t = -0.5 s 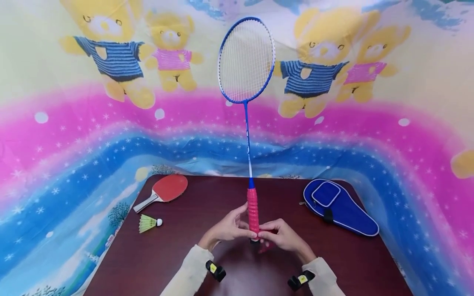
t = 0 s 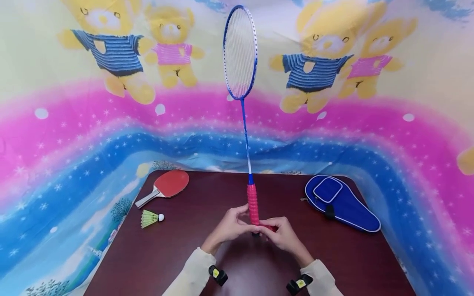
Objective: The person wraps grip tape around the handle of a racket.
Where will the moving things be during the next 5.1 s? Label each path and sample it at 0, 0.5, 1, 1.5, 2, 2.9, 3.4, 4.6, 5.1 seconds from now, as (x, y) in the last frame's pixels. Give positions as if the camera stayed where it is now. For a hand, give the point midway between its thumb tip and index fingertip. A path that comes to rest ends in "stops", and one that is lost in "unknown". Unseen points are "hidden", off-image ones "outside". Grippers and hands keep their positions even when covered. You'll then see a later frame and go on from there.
blue and white badminton racket: (246, 135) (247, 132) (244, 132) (245, 131) (244, 131) (246, 137) (249, 145) (250, 140) (256, 141)
right hand: (258, 229) (259, 228) (261, 229) (260, 228) (262, 230) (256, 233) (255, 240) (260, 236) (256, 234)

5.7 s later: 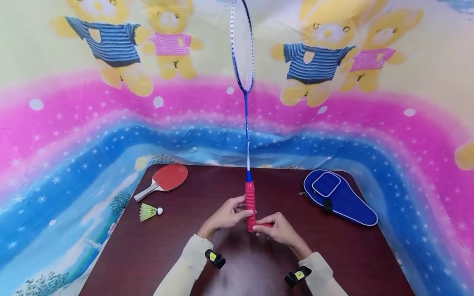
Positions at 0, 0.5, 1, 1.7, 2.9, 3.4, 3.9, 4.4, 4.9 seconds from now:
blue and white badminton racket: (247, 130) (248, 133) (247, 132) (253, 134) (259, 135) (251, 134) (256, 136) (257, 137) (260, 137)
left hand: (257, 209) (259, 207) (257, 206) (258, 199) (260, 204) stops
right hand: (256, 229) (254, 230) (256, 232) (253, 232) (256, 237) (256, 234) (257, 238) stops

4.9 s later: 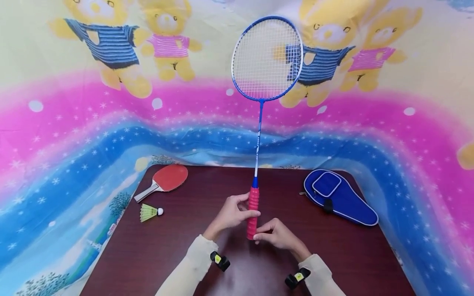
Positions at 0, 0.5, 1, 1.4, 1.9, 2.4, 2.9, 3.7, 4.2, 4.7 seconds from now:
blue and white badminton racket: (259, 137) (255, 136) (260, 136) (256, 137) (249, 137) (244, 136) (248, 135) (248, 131) (251, 135) (245, 133)
left hand: (261, 206) (259, 203) (261, 202) (260, 201) (259, 201) (257, 200) (259, 198) (259, 195) (258, 191) (254, 192)

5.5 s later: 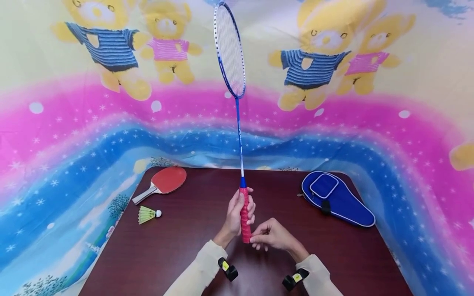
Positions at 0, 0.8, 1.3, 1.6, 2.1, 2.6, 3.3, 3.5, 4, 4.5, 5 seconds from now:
blue and white badminton racket: (240, 136) (242, 138) (251, 137) (248, 138) (247, 140) (249, 139) (247, 141) (249, 143) (236, 140) stops

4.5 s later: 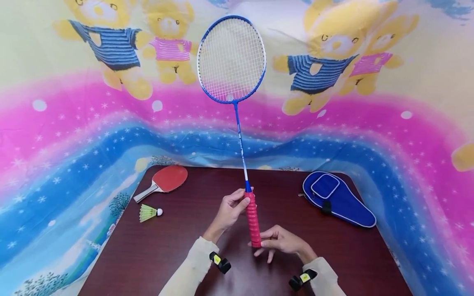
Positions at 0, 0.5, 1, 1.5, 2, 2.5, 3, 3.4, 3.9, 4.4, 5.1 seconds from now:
blue and white badminton racket: (241, 141) (241, 141) (237, 146) (221, 161) (223, 174) (231, 183) (242, 199) (250, 206) (258, 218) stops
red grip tape: (253, 220) (252, 218) (253, 221) (254, 232) (271, 234) (290, 231) (308, 235) (317, 232) (325, 240) stops
left hand: (254, 195) (253, 194) (248, 185) (232, 166) (218, 161) (223, 170) (232, 189) (239, 198) (244, 211) (246, 215) (244, 216)
right hand: (258, 244) (256, 243) (258, 245) (267, 255) (287, 253) (310, 245) (331, 242) (342, 237) (352, 243) stops

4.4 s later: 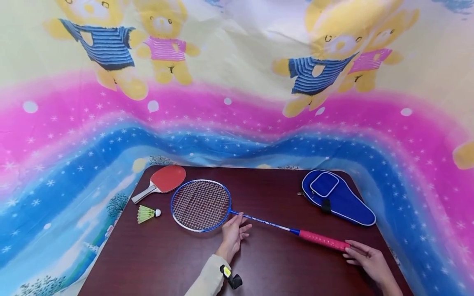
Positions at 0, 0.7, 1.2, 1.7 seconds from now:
right hand: (350, 245) (348, 243) (345, 240) (342, 239)

